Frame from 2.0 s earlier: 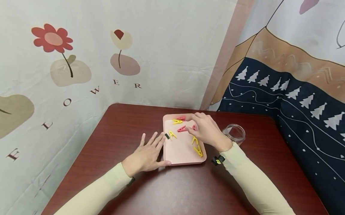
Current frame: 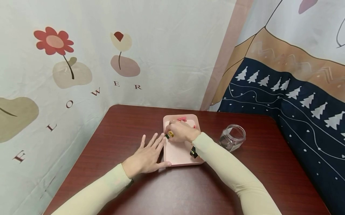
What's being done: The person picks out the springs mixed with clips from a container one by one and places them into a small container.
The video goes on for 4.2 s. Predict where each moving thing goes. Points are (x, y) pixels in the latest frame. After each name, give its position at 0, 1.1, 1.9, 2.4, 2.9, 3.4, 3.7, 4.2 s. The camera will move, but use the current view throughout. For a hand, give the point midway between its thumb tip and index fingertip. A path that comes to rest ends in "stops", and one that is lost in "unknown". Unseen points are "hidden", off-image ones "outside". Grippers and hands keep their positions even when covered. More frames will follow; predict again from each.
small black spring: (167, 136) (168, 135) (173, 132) (179, 133) (185, 135) (194, 135) (199, 134) (212, 130)
right hand: (162, 138) (163, 135) (169, 134) (174, 135) (181, 138) (189, 138) (194, 137) (207, 132)

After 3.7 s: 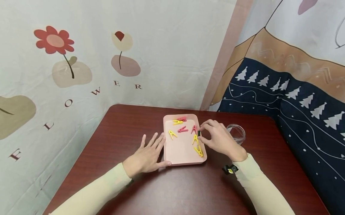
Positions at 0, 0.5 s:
small black spring: (199, 133) (212, 129)
right hand: (194, 136) (207, 132)

